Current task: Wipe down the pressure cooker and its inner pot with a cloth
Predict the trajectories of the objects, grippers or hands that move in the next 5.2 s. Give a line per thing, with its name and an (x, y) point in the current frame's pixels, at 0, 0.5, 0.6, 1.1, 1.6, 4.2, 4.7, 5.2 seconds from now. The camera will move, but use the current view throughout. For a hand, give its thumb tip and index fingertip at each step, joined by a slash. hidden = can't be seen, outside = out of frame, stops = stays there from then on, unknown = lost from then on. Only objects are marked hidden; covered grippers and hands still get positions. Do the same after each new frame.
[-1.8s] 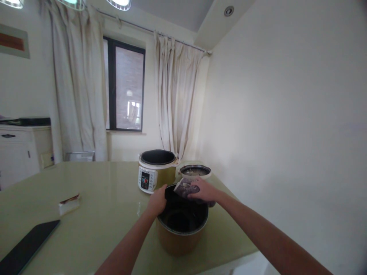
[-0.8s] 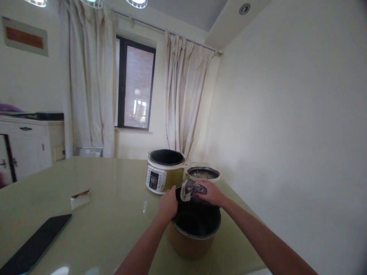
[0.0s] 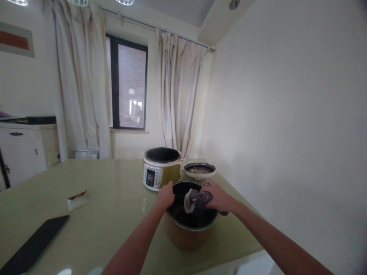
bronze inner pot with black lining: (191, 217) (194, 223) (194, 224) (190, 225) (190, 221) stops
gray cloth: (198, 200) (181, 197) (184, 196) (204, 215) (191, 200) hidden (192, 198) (187, 221)
left hand: (168, 192)/(172, 187) (175, 193)/(180, 189) (175, 193)/(179, 190) (173, 193)/(179, 186) (169, 196)/(176, 187) (169, 197)/(173, 186) (169, 197)/(171, 188) (168, 197)/(169, 184)
right hand: (204, 206)/(199, 194) (186, 195)/(178, 189) (190, 196)/(182, 186) (202, 217)/(199, 214) (186, 212)/(184, 213) unknown

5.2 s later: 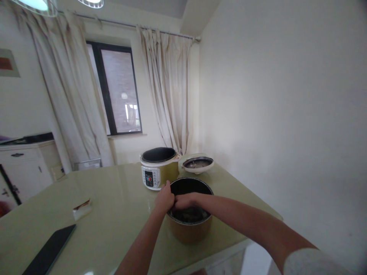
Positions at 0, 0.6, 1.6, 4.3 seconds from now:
bronze inner pot with black lining: (190, 212) (189, 212) (175, 209) (168, 210)
gray cloth: (188, 214) (196, 215) (179, 205) (171, 216)
left hand: (168, 194)/(168, 181) (193, 230)/(197, 213) (184, 204)/(181, 205) (167, 224)/(169, 222)
right hand: (172, 213)/(170, 210) (192, 230)/(199, 227) (188, 222)/(190, 200) (165, 232)/(179, 218)

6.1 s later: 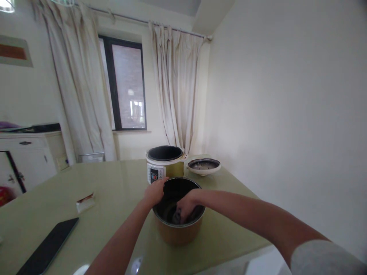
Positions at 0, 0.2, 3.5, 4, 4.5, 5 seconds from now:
bronze inner pot with black lining: (178, 212) (181, 211) hidden (191, 212) (189, 215) (189, 217)
gray cloth: (178, 216) (196, 181) (177, 213) (175, 208) (188, 221) (182, 189)
right hand: (183, 226)/(184, 221) (182, 202)/(183, 203) (180, 209)/(174, 204) (165, 223)/(171, 215) (171, 220)/(170, 222) (180, 214)/(175, 215)

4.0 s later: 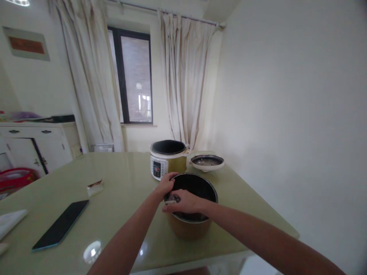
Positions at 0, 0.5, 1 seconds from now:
gray cloth: (175, 202) (187, 215) (184, 185)
right hand: (164, 215)/(170, 208) (170, 212)/(170, 214) (180, 208)/(175, 208)

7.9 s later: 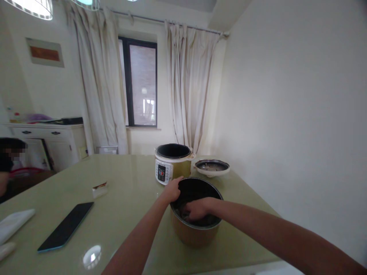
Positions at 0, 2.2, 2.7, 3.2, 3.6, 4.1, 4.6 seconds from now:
gray cloth: (187, 214) hidden (193, 222) (188, 220) (194, 227) (189, 218) (200, 227)
right hand: (190, 223)/(184, 223) (193, 237)/(211, 229) (192, 237)/(211, 234) (198, 244)/(218, 238) (199, 244)/(217, 236) (201, 247)/(220, 239) (203, 240)/(220, 233)

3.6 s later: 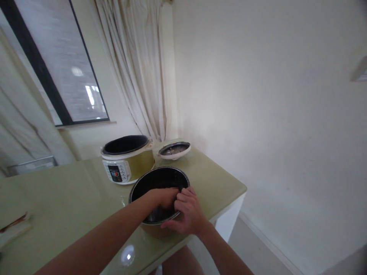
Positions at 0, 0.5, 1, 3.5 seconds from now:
gray cloth: (161, 213) (155, 207) (166, 211) (182, 174)
left hand: (175, 212)/(180, 208) (156, 199)/(166, 196) (169, 215)/(174, 211) (165, 209)/(159, 215)
right hand: (159, 232)/(178, 214) (161, 233)/(181, 215) (163, 226)/(181, 210) (183, 168)/(177, 169)

